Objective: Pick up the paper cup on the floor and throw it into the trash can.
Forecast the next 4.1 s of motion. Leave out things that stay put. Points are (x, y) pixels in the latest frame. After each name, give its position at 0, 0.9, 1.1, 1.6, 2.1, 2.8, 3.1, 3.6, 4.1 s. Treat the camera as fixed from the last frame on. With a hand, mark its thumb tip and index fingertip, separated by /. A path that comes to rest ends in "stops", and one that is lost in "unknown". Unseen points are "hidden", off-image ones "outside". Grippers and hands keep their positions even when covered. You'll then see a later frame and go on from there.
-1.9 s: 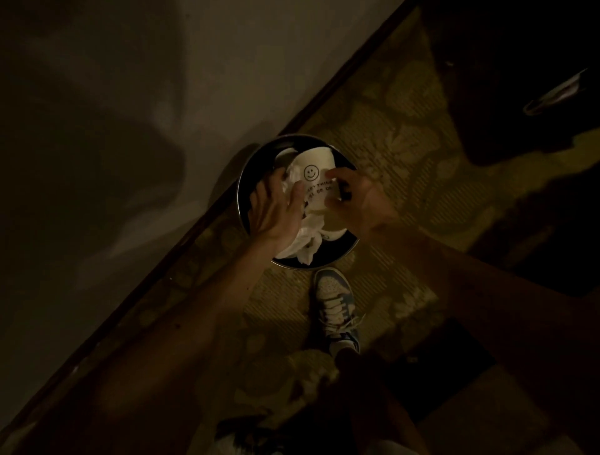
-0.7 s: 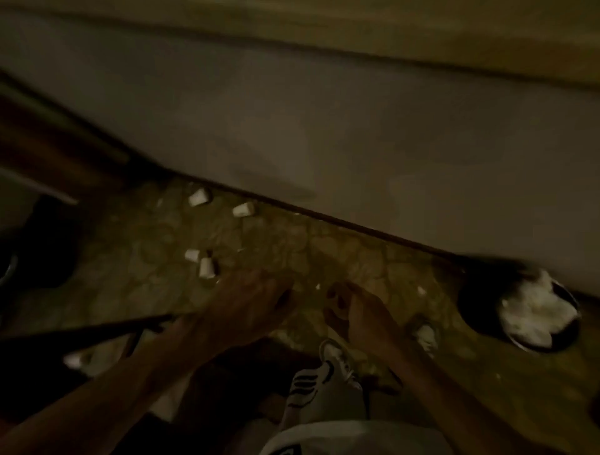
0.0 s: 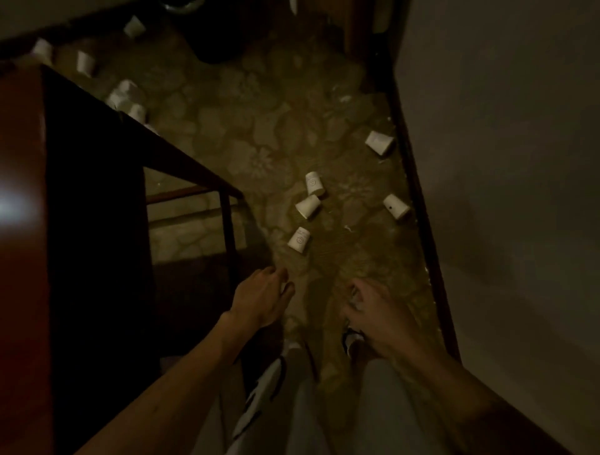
white smiley paper cup: (299, 239) (302, 239) (303, 237) (318, 226) (332, 211) (346, 188) (332, 175) (347, 187) outside
white smiley paper cup: (307, 206) (307, 206) (307, 206) (307, 206) (312, 205) (304, 195) (306, 183) (326, 187) outside
left hand: (293, 280)/(285, 279) (308, 248)/(299, 233) (305, 245)/(301, 229) (322, 230)/(319, 214) (317, 206)/(307, 194) (305, 187)/(306, 189) (306, 175)/(312, 180) (334, 181)/(334, 185) outside
right hand: (340, 301)/(343, 289) (307, 245)/(298, 230) (307, 245)/(300, 231) (315, 239)/(312, 219) (324, 215)/(327, 212) (338, 186)/(345, 187) (326, 173)/(323, 178) (337, 184)/(340, 189) outside

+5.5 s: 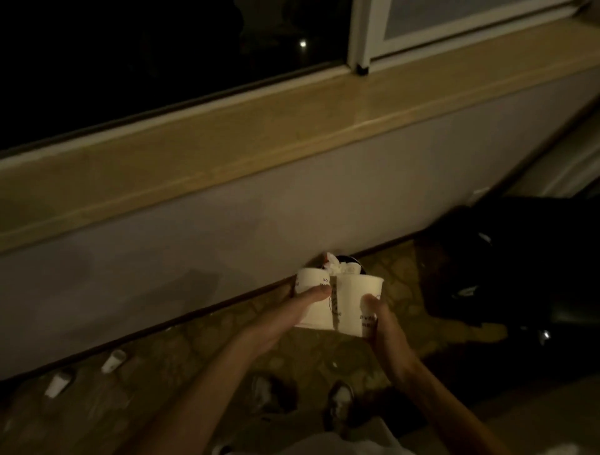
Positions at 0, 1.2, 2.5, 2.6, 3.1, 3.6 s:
white smiley paper cup: (358, 304) (350, 271) (354, 284) (354, 279) stops
white smiley paper cup: (313, 297) (332, 269) (334, 289) (333, 290) (332, 289) (334, 284)
left hand: (333, 293)/(323, 285) (341, 262)/(330, 265) (339, 286)/(326, 285) (337, 285)/(325, 287) (331, 285)/(323, 285) (326, 278)/(320, 277)
right hand: (364, 297)/(348, 299) (351, 268)/(346, 274) (352, 281)/(367, 287) (351, 279)/(365, 288) (337, 293)/(342, 289) (343, 284)/(347, 284)

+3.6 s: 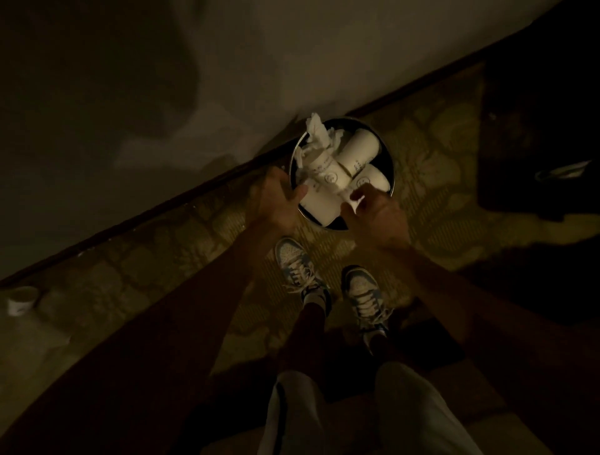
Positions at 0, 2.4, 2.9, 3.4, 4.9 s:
white koala paper cup: (21, 300) (21, 300) (23, 305) outside hidden
left hand: (303, 187)/(290, 182) outside unknown

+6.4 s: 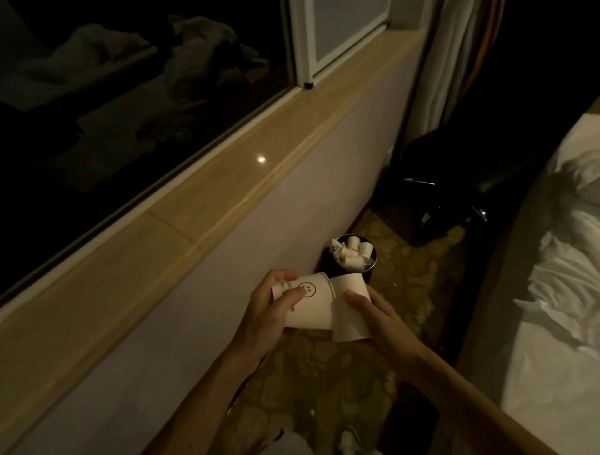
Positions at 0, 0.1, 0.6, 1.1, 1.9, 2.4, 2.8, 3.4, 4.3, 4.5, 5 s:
white koala paper cup: (351, 307) (361, 287) (370, 223) (368, 229) (350, 240) (349, 237) (346, 236) (346, 236) hidden hidden hidden
white smiley paper cup: (306, 301) (318, 285) (344, 222) (352, 227) (348, 250) (351, 247) (348, 247) (348, 247) hidden hidden hidden
left hand: (303, 288)/(301, 280) (311, 275)/(314, 265) (339, 213)/(341, 211) (351, 221)/(349, 218) (348, 246)/(340, 245) (347, 241)/(340, 247) (344, 226)/(343, 228) (308, 193)/(299, 202) outside unknown
right hand: (348, 292)/(343, 283) (357, 277)/(352, 271) (370, 218)/(372, 226) (368, 226)/(370, 229) (349, 236)/(352, 235) (351, 229)/(353, 229) (361, 224)/(363, 224) (321, 229)/(315, 230) outside outside unknown

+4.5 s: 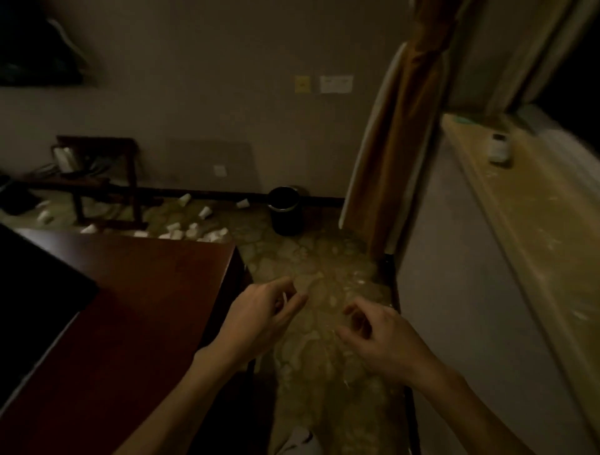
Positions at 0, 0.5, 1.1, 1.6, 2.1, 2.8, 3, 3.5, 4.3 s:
white smiley paper cup: hidden (225, 264) (225, 264) (225, 264) (225, 264) (226, 261) (222, 256) (219, 248) (222, 230)
white koala paper cup: hidden (222, 248) (222, 248) (222, 248) (222, 248) (222, 249) (223, 244) (222, 237) (224, 220)
left hand: (307, 295)/(301, 308) (245, 200)/(245, 207) (220, 182)/(220, 186) (201, 203)/(201, 204) (219, 252)/(216, 256) (230, 256)/(225, 263) (225, 250)/(223, 256) (219, 242)/(224, 250) (206, 236)/(213, 238)
right hand: (333, 326)/(339, 316) (262, 209)/(268, 209) (231, 177)/(228, 173) (213, 194)/(210, 192) (223, 240)/(218, 240) (224, 253)/(217, 249) (222, 248)/(221, 245) (218, 234)/(218, 242) (221, 217)/(219, 223)

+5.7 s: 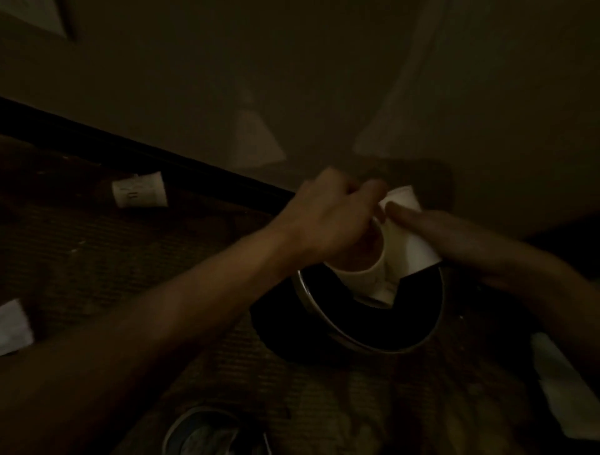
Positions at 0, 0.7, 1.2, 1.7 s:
text-printed paper cup: (141, 190) (141, 190) (141, 190) (124, 189)
left hand: (382, 187)/(383, 227) (133, 208)/(120, 231) (113, 223)/(99, 191) (107, 227)/(114, 204)
right hand: (385, 209)/(366, 236) (167, 231)/(178, 224) (151, 209)/(177, 185) (118, 195)/(124, 200)

